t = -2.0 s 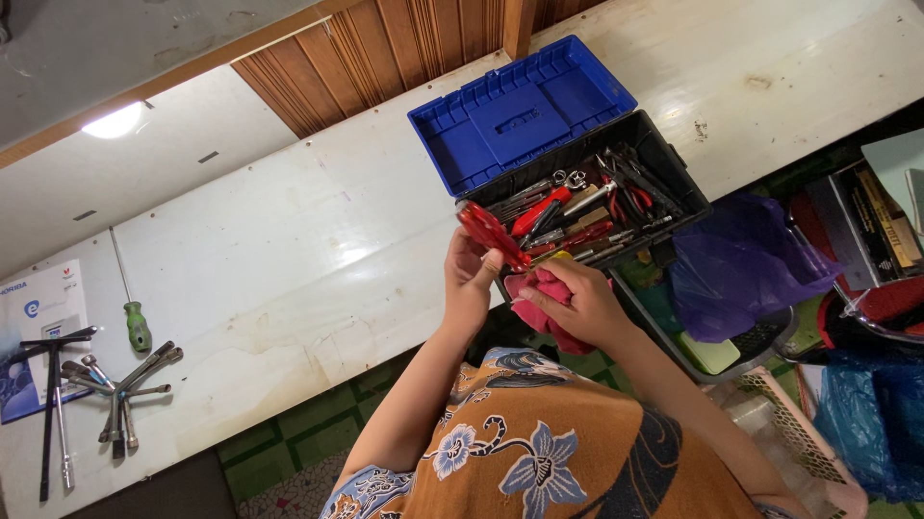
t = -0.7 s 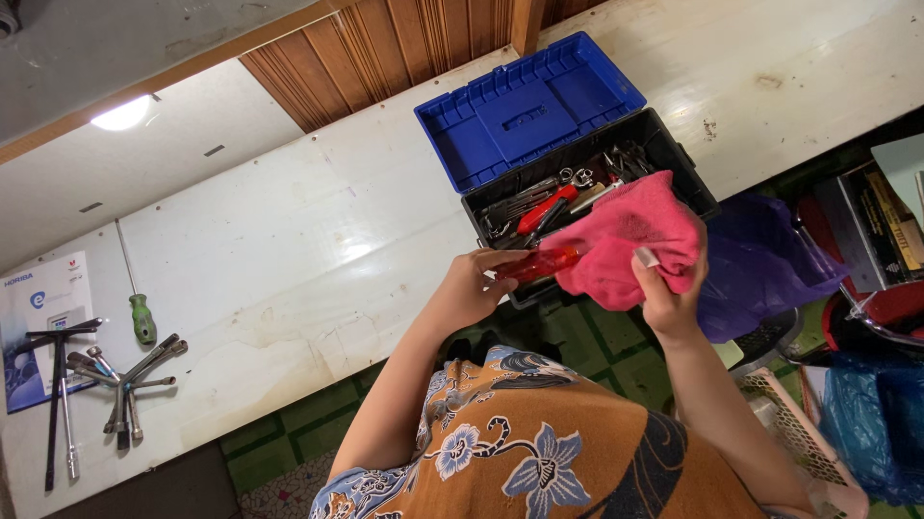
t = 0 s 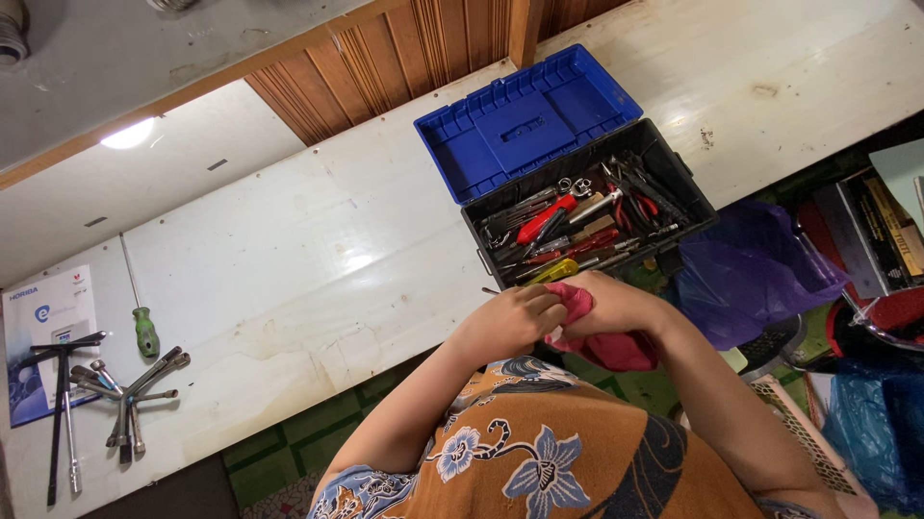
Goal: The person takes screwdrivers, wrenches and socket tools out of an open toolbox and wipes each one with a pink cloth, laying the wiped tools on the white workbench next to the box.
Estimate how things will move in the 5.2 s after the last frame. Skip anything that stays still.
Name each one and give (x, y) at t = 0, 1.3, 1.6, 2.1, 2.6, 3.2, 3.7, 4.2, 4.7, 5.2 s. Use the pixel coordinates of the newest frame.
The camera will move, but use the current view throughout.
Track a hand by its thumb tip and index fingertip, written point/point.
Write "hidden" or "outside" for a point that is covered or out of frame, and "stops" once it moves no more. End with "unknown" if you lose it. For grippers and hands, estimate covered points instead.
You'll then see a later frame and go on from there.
pink cloth: (599, 334) (608, 301) (590, 293) (614, 332) (596, 344) (594, 311) (623, 273) (625, 265) (594, 339) (598, 316)
small red-handled screwdriver: (537, 306) (555, 286) (536, 285) (541, 285) (539, 305) (535, 301) (527, 298) (522, 296) (545, 296) (543, 286)
left hand: (540, 325)/(548, 320) (553, 298)/(546, 277) (537, 300)/(532, 269) (522, 293)/(534, 264) (537, 313)/(550, 289) (533, 304)/(538, 281) (541, 300)/(531, 290) (523, 278)/(512, 308) (538, 282)/(515, 306) (539, 272)/(516, 297)
right hand: (556, 337)/(553, 316) (603, 272)/(611, 260) (564, 309)/(573, 262) (564, 322)/(570, 273) (541, 342)/(537, 284) (533, 329)/(526, 267) (538, 308)/(524, 267) (554, 295)/(540, 268) (543, 310)/(560, 294) (559, 315)/(554, 278)

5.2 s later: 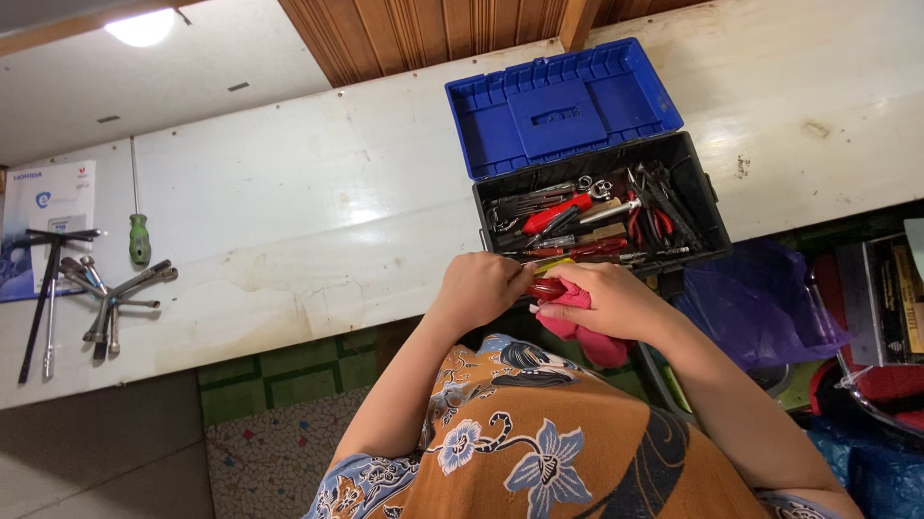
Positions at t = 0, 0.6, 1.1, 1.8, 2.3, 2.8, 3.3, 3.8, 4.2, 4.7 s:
pink cloth: (582, 327) (541, 311) (486, 316) (372, 353) (272, 381) (310, 368) (307, 356) (314, 337) (288, 339) (266, 332)
small red-handled screwdriver: (534, 285) (496, 263) (415, 300) (247, 362) (174, 398) (165, 390) (166, 365) (165, 339) (139, 350) (126, 347)
left hand: (533, 271)/(505, 291) (491, 273)/(463, 245) (463, 294)/(465, 273) (309, 335)/(331, 323) (262, 365)/(277, 351) (249, 357)/(276, 340) (250, 330)/(272, 316) (251, 313)/(267, 298) (222, 325)/(236, 309) (209, 325)/(212, 310)
right hand: (544, 318)/(548, 280) (534, 257)/(521, 250) (473, 299)/(480, 246) (369, 332)/(374, 318) (269, 397)/(247, 345) (295, 351)/(296, 331) (288, 328)/(296, 313) (303, 297)/(297, 292) (273, 320)/(273, 301) (248, 319)/(253, 298)

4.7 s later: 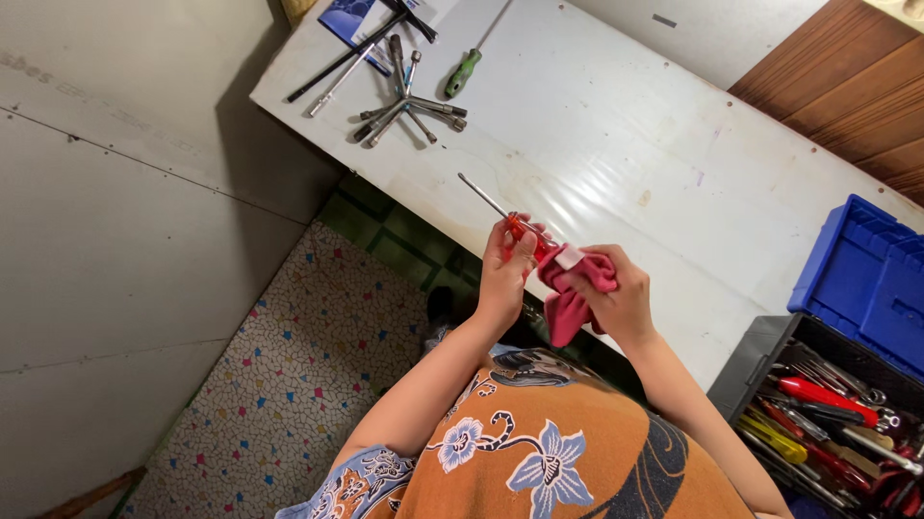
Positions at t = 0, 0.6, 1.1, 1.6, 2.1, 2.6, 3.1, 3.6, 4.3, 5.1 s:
pink cloth: (570, 291) (503, 238) (495, 209) (499, 204) (510, 212) (578, 238) (628, 327) (718, 326) outside (784, 515)
small red-handled screwdriver: (515, 225) (474, 183) (487, 81) (492, 65) (495, 57) stops
large red-handled screwdriver: (830, 464) (830, 464) (830, 464) (830, 464) (830, 464) (830, 464) (830, 464) (830, 464) (830, 464) (857, 418)
left hand: (531, 238)/(533, 221) (480, 209)/(495, 180) (488, 127)/(483, 92) (491, 103)/(485, 74) (495, 106)/(495, 70) (534, 248)/(571, 220) (580, 309)/(623, 288) (701, 381)/(693, 360) (796, 414)/(795, 400) (811, 415)/(837, 400)
right hand: (569, 268)/(584, 253) (507, 215)/(519, 197) (503, 188)/(521, 173) (506, 188)/(525, 175) (519, 195)/(538, 185) (611, 230)/(637, 218) (668, 349)/(693, 349) (696, 394)/(782, 403) outside outside

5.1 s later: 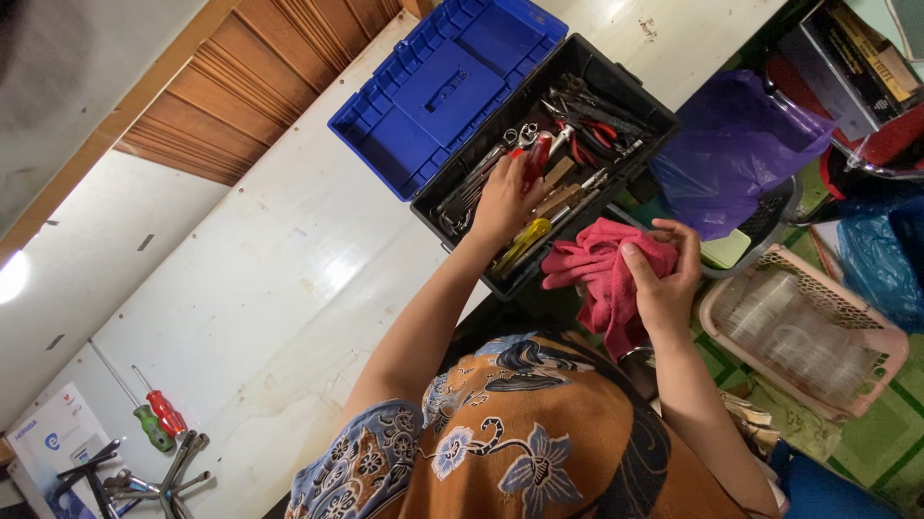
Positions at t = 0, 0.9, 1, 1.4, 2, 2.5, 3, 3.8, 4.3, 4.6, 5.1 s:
pink cloth: (606, 274) (420, 366) (409, 371) (384, 393) (356, 392) (340, 394) (346, 400) (351, 405) (350, 357) (322, 381) (339, 398)
large red-handled screwdriver: (534, 163) (368, 295) (353, 304) (285, 332) (263, 344) (287, 350) (283, 357) (244, 361) (289, 369) (296, 404) (301, 406)
left hand: (540, 185)/(529, 159) (377, 302)/(375, 276) (360, 309)/(357, 284) (276, 328)/(277, 304) (251, 343)/(252, 315) (278, 348)/(280, 319) (273, 354)/(275, 325) (254, 362)/(256, 329) (303, 381)/(290, 352) (313, 399)/(296, 382) (322, 398)/(299, 394)
right hand: (629, 245)/(655, 227) (383, 327)/(395, 322) (370, 335)/(385, 329) (347, 363)/(353, 351) (315, 366)/(321, 355) (309, 372)/(320, 366) (318, 377)/(322, 368) (330, 387)/(336, 374) (377, 313)/(361, 293) (329, 375)/(316, 342) (340, 392)/(302, 366)

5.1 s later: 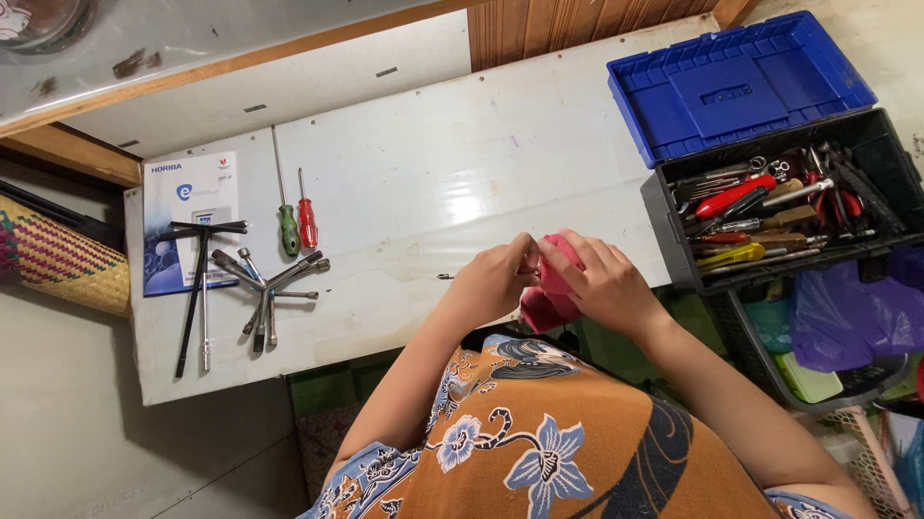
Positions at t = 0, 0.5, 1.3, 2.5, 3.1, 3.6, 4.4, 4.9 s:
pink cloth: (553, 285) (573, 311) (569, 265) (558, 302) (558, 295) (553, 292) (558, 290) (563, 284)
large red-handled screwdriver: (531, 271) (535, 270) (545, 261) (526, 267) (530, 269) (532, 266) (533, 257) (561, 227)
left hand: (537, 278)/(526, 262) (537, 278)/(532, 262) (530, 261)/(530, 256) (535, 269)/(519, 261) (527, 271)/(511, 256) (527, 268)/(518, 255) (512, 263)/(521, 260) (540, 243)/(540, 238)
right hand: (549, 282)/(544, 239) (549, 288)/(551, 264) (567, 271)/(555, 241) (550, 280)/(544, 263) (563, 278)/(553, 253) (559, 311)/(543, 255) (561, 258)/(552, 248) (569, 250)/(569, 226)

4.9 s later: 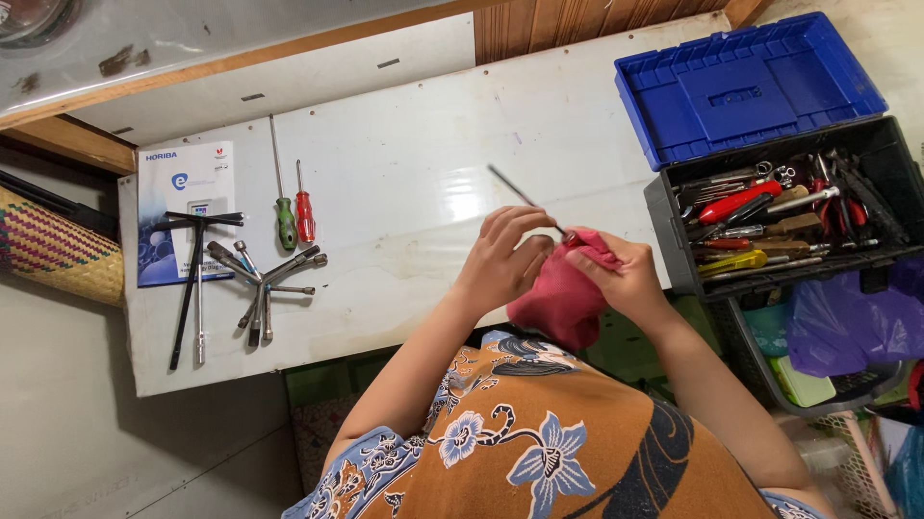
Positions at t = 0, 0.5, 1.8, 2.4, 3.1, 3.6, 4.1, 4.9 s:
pink cloth: (563, 293) (565, 253) (556, 261) (568, 270) (554, 279) (560, 259) (543, 255) (487, 290)
large red-handled screwdriver: (563, 235) (547, 235) (544, 229) (533, 231) (536, 220) (534, 200) (511, 211) (469, 249)
left hand: (542, 252)/(542, 247) (553, 240)/(555, 244) (538, 236)/(552, 226) (514, 217)/(535, 216) (520, 210)/(541, 209) (527, 205)/(540, 196) (506, 214)/(516, 206) (459, 248)/(486, 241)
right hand: (571, 258)/(572, 233) (568, 258)/(573, 232) (559, 265)/(577, 214) (567, 259)/(571, 216) (574, 248)/(552, 214) (588, 245)/(575, 213) (535, 268)/(540, 229) (502, 287)/(478, 277)

